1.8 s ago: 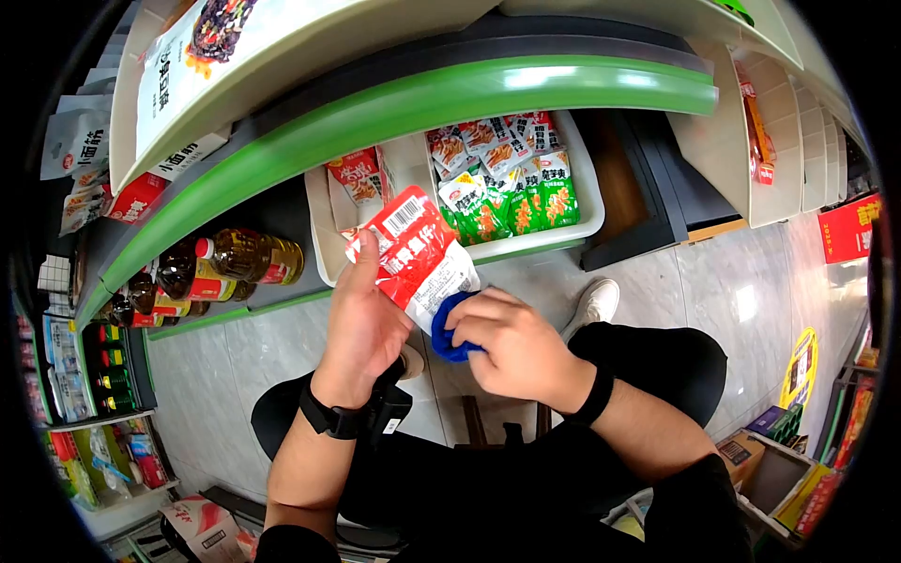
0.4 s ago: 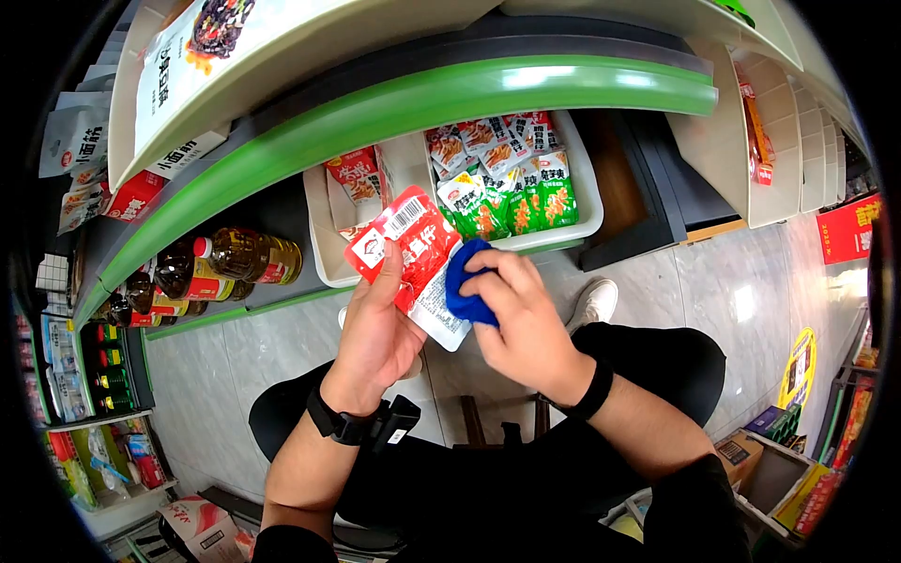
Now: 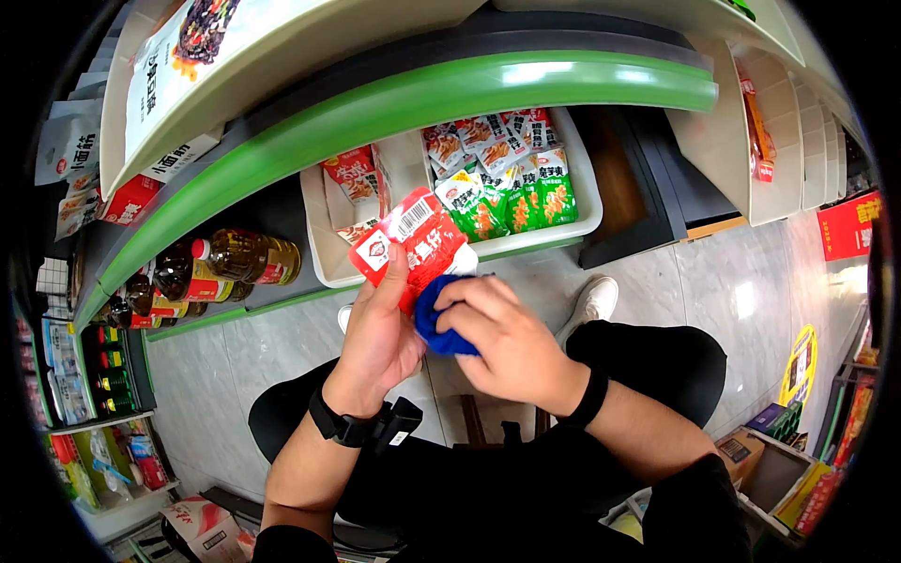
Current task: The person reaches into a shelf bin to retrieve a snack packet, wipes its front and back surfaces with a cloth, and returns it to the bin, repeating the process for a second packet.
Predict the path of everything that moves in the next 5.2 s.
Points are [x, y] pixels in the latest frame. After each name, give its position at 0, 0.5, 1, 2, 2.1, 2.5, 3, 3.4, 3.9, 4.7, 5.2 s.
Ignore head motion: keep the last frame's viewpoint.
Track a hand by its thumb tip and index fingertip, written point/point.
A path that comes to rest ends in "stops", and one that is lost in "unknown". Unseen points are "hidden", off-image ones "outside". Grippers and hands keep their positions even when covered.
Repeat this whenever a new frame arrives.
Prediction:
red and white snack packet: [417, 259] [407, 261] [407, 260] [399, 257] [396, 256] [404, 263] [402, 259] [401, 262] [408, 261] [379, 265] [434, 278]
blue cloth: [442, 315] [465, 270] [469, 274] [451, 305] [442, 322] [465, 285] [454, 297] [471, 273] [433, 348] [500, 306] [453, 329]
left hand: [387, 242]/[432, 234] [369, 239]/[420, 223] [368, 237]/[415, 224] [352, 234]/[410, 218] [349, 233]/[411, 218] [363, 236]/[422, 225] [359, 233]/[424, 218] [354, 232]/[410, 215] [367, 234]/[421, 218] [325, 227]/[388, 215] [372, 244]/[453, 244]
right hand: [463, 347]/[447, 328] [486, 315]/[471, 286] [483, 307]/[475, 283] [464, 342]/[452, 322] [457, 358]/[443, 339] [477, 320]/[467, 294] [467, 333]/[458, 310] [482, 313]/[474, 283] [454, 376]/[439, 351] [510, 294]/[500, 262] [446, 383]/[429, 361]

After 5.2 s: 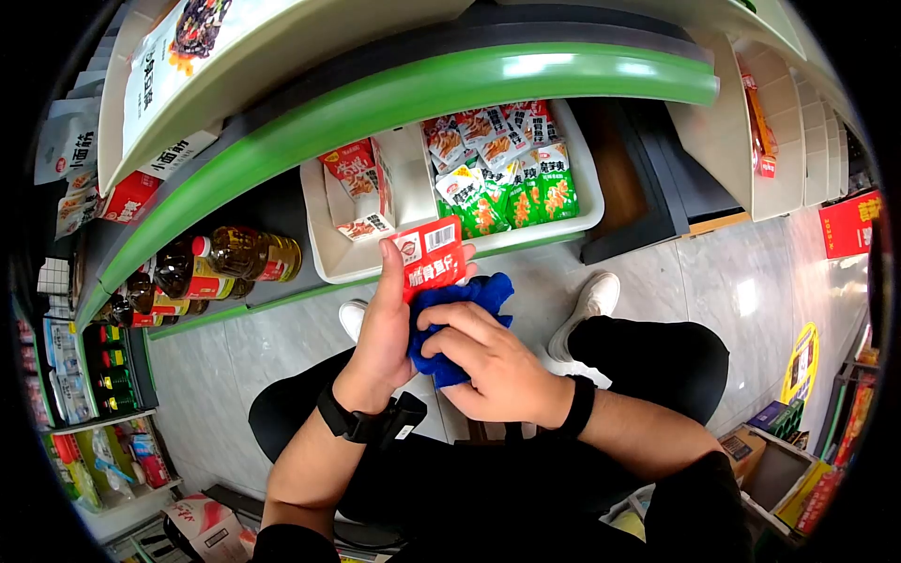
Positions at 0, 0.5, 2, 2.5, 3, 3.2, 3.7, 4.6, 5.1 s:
red and white snack packet: [434, 273] [451, 316] [403, 273] [452, 218] [436, 234] [444, 235] [441, 235] [329, 192] [355, 181]
blue cloth: [453, 324] [476, 287] [458, 366] [496, 292] [498, 313] [499, 298] [487, 312] [488, 304] [492, 313]
left hand: [372, 239]/[453, 239] [420, 249]/[475, 254] [349, 238]/[398, 222] [380, 227]/[398, 220] [383, 231]/[387, 229] [401, 244]/[399, 225] [402, 243]/[398, 231] [292, 195]/[291, 188] [336, 175]/[342, 151]
right hand: [447, 379]/[429, 356] [485, 293]/[475, 257] [454, 356]/[443, 301] [518, 239]/[505, 243] [489, 272]/[485, 266] [492, 264]/[486, 255] [487, 271]/[471, 257] [491, 271]/[484, 248] [496, 286]/[488, 265]

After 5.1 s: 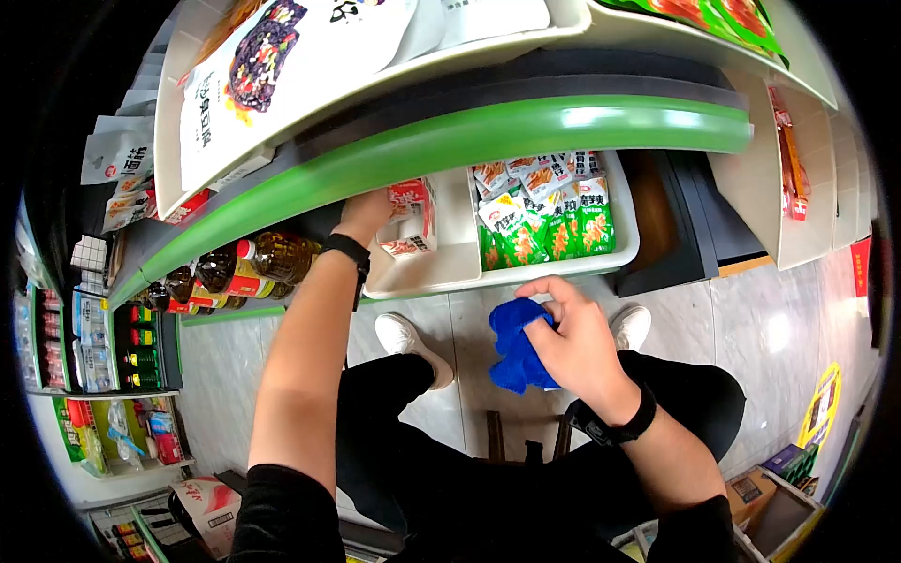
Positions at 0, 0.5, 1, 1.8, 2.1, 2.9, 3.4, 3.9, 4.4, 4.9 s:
red and white snack packet: [400, 200] [403, 212] [416, 211] [414, 203] [400, 206] stops
blue cloth: [520, 345] [512, 346] [512, 345] [515, 332] [536, 280] [526, 223] [542, 201] [535, 391] [560, 327] [510, 330]
red and white snack packet: hidden hidden hidden hidden hidden hidden hidden [484, 270] [509, 306] [524, 318]
left hand: [382, 193]/[389, 171] [387, 185]/[380, 175] [410, 201]/[397, 192] [416, 211]/[413, 209] [467, 267]/[465, 261] [447, 288]/[464, 293] [427, 265]/[443, 270] [465, 246]/[486, 232] [507, 306]/[516, 264] [517, 334]/[528, 287]
right hand: [526, 320]/[520, 299] [518, 329]/[515, 305] [519, 326]/[516, 304] [519, 312]/[516, 290] [533, 241]/[530, 229] [523, 160]/[519, 157] [545, 141]/[534, 142] [551, 369]/[513, 334] [585, 318]/[573, 275] [522, 347]/[502, 301]

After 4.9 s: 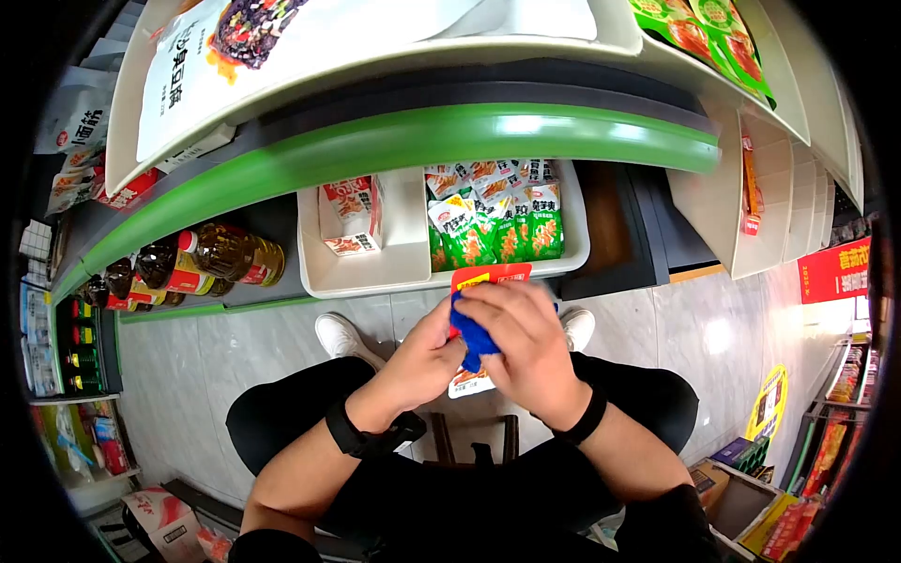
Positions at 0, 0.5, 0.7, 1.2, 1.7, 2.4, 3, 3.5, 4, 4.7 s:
blue cloth: [473, 334] [465, 325] [452, 329] [498, 295] [489, 307] [488, 306] [448, 291] [510, 278] [451, 294] [454, 298]
red and white snack packet: [483, 321] [466, 366] [461, 373] [455, 323] [455, 333] [457, 336] [442, 364] [444, 309] [450, 333] [448, 338]
left hand: [476, 338]/[486, 289] [462, 348]/[480, 308] [460, 352]/[479, 324] [451, 318]/[459, 286] [459, 331]/[467, 305] [459, 336]/[469, 313] [449, 335]/[454, 294] [440, 308]/[445, 277] [454, 329]/[464, 293] [454, 332]/[462, 297]
right hand: [484, 350]/[466, 304] [472, 345]/[455, 299] [461, 349]/[439, 309] [503, 307]/[493, 268] [488, 316]/[483, 277] [488, 317]/[478, 275] [437, 350]/[420, 303] [510, 280]/[510, 237] [459, 331]/[444, 289] [461, 333]/[443, 296]

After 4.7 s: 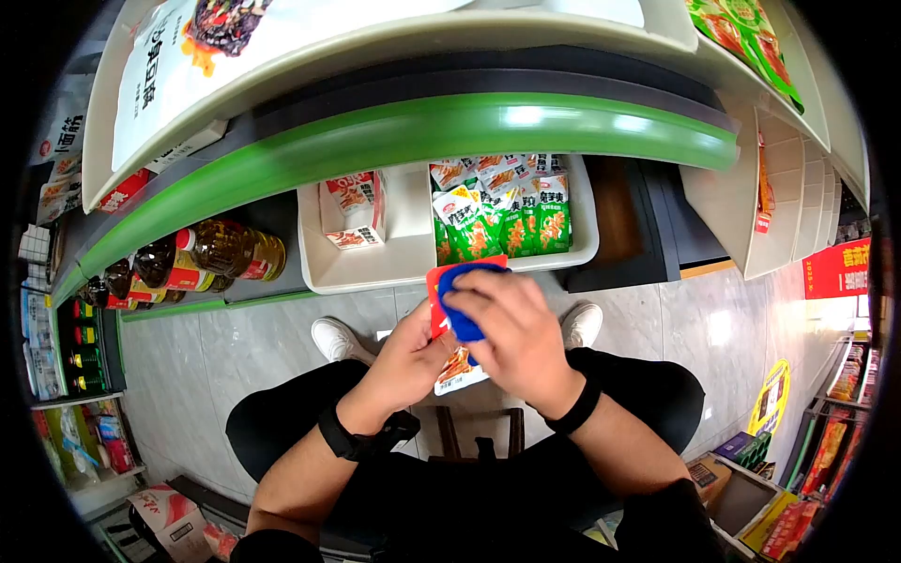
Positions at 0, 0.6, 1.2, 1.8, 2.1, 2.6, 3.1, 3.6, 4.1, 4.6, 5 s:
blue cloth: [463, 298] [461, 302] [497, 289] [493, 282] [462, 305] [458, 301] [464, 299] [457, 297] [445, 331] [445, 321] [450, 338]
red and white snack packet: [456, 338] [453, 363] [456, 320] [454, 318] [439, 325] [439, 337] [437, 339] [434, 319] [432, 305] [425, 297] [418, 295]
left hand: [462, 331]/[471, 295] [460, 339]/[476, 287] [453, 318]/[465, 280] [443, 302]/[464, 279] [406, 276]/[460, 273] [414, 280]/[467, 279] [415, 280]/[466, 275] [404, 267]/[463, 266] [387, 263]/[443, 264] [379, 258]/[441, 256] [395, 264]/[422, 259]
right hand: [470, 334]/[452, 297] [454, 356]/[432, 317] [497, 304]/[491, 259] [490, 309]/[489, 258] [452, 361]/[433, 326] [456, 354]/[435, 319] [451, 351]/[434, 305] [457, 342]/[441, 294] [440, 388]/[416, 364] [438, 376]/[417, 337] [443, 387]/[434, 374]

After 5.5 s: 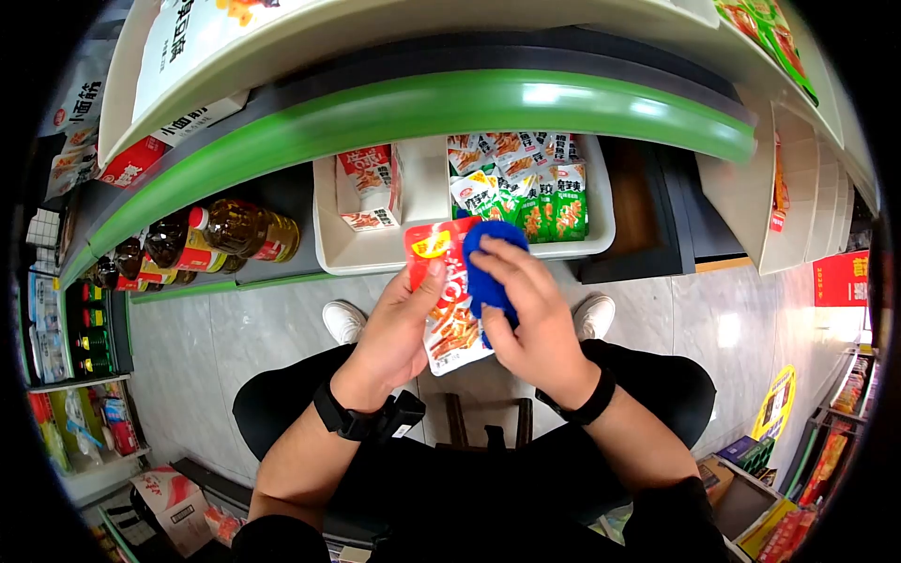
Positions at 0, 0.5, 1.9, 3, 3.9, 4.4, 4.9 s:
blue cloth: [491, 267] [462, 316] [506, 273] [469, 311] [485, 335] [451, 347] [471, 287]
red and white snack packet: [449, 296] [433, 278] [470, 320] [453, 283] [438, 261] [427, 262] [453, 270]
left hand: [434, 259]/[465, 252] [408, 243]/[439, 239] [466, 286]/[494, 292] [413, 246]/[469, 252] [412, 238]/[395, 220] [388, 231]/[448, 223] [398, 245]/[492, 252]
right hand: [489, 310]/[480, 260] [467, 361]/[454, 342] [504, 298]/[500, 267] [447, 378]/[433, 349] [473, 328]/[480, 297] [457, 359]/[435, 314] [454, 345]/[436, 294]

